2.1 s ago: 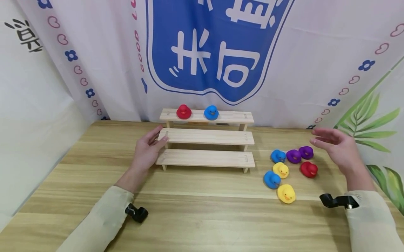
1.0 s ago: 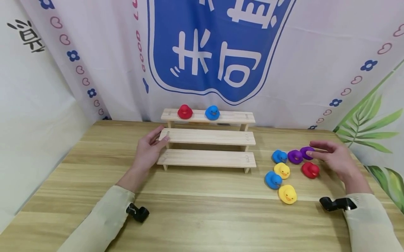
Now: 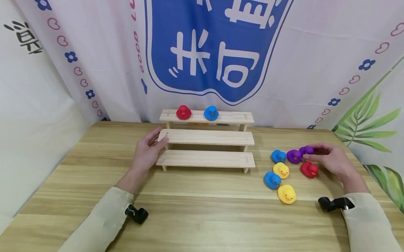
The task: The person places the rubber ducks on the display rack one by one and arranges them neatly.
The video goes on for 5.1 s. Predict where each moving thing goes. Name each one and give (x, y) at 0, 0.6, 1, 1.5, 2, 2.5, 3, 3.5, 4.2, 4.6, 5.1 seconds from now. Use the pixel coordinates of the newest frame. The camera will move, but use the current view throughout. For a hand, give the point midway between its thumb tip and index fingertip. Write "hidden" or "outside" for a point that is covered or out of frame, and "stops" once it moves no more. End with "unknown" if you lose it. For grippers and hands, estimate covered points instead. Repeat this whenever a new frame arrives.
purple rubber duck: (306, 151) (309, 147) (309, 142) (306, 136) (301, 133) (296, 132) (293, 130) (289, 128) (279, 127) (270, 123) (261, 118)
right hand: (299, 150) (302, 145) (301, 140) (299, 133) (294, 131) (289, 130) (286, 128) (282, 126) (272, 124) (264, 120) (255, 114)

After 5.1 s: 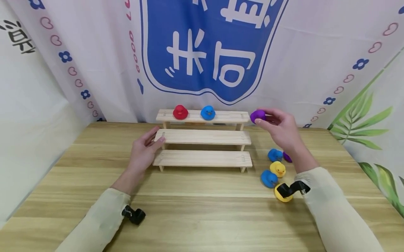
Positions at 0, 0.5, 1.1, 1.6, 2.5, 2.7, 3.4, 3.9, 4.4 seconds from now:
purple rubber duck: (258, 117) (247, 112) (238, 111) (234, 112) stops
right hand: (251, 114) (241, 110) (231, 109) (227, 110) (227, 112) (229, 112) (249, 113) (264, 120) (273, 128)

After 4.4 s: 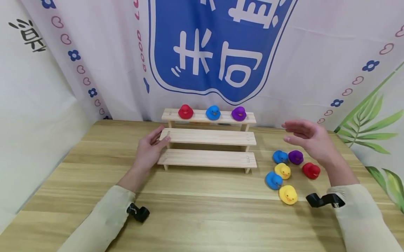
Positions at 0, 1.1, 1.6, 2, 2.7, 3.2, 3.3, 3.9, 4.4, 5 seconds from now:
purple rubber duck: (296, 157) (296, 157) (296, 157) (296, 157) (295, 157) (295, 156) (295, 156) (297, 150) (296, 146) (294, 144)
right hand: (279, 129) (287, 142) (290, 148) (290, 151) (288, 155) (287, 155) (287, 155) (290, 148) (288, 143) (286, 142)

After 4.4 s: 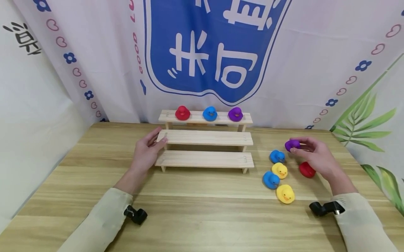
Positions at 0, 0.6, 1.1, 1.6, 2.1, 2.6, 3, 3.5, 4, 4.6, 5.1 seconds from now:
purple rubber duck: (292, 146) (291, 144) (289, 142) (287, 142) (283, 141) (278, 140) (274, 139) (267, 136) (259, 135) (245, 132) (230, 132)
right hand: (285, 143) (283, 141) (282, 140) (280, 139) (275, 139) (271, 137) (266, 136) (260, 134) (252, 133) (238, 131) (224, 130)

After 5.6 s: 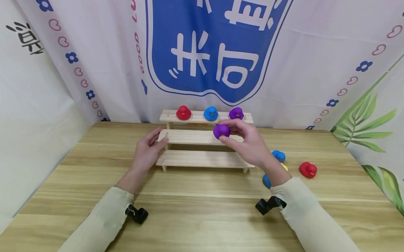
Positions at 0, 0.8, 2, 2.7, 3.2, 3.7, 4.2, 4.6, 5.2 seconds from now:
purple rubber duck: (222, 132) (208, 130) (191, 132) (182, 132) stops
right hand: (214, 130) (201, 130) (184, 131) (175, 131) (173, 132) (173, 133) (175, 131) (187, 131) (203, 133)

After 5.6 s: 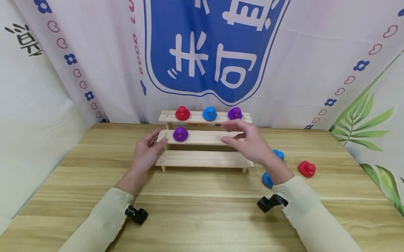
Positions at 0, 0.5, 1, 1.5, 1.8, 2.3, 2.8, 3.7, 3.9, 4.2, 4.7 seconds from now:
right hand: (216, 132) (236, 128) (257, 129) (267, 132) (272, 135) (273, 141) (273, 146) (270, 152) (270, 153) stops

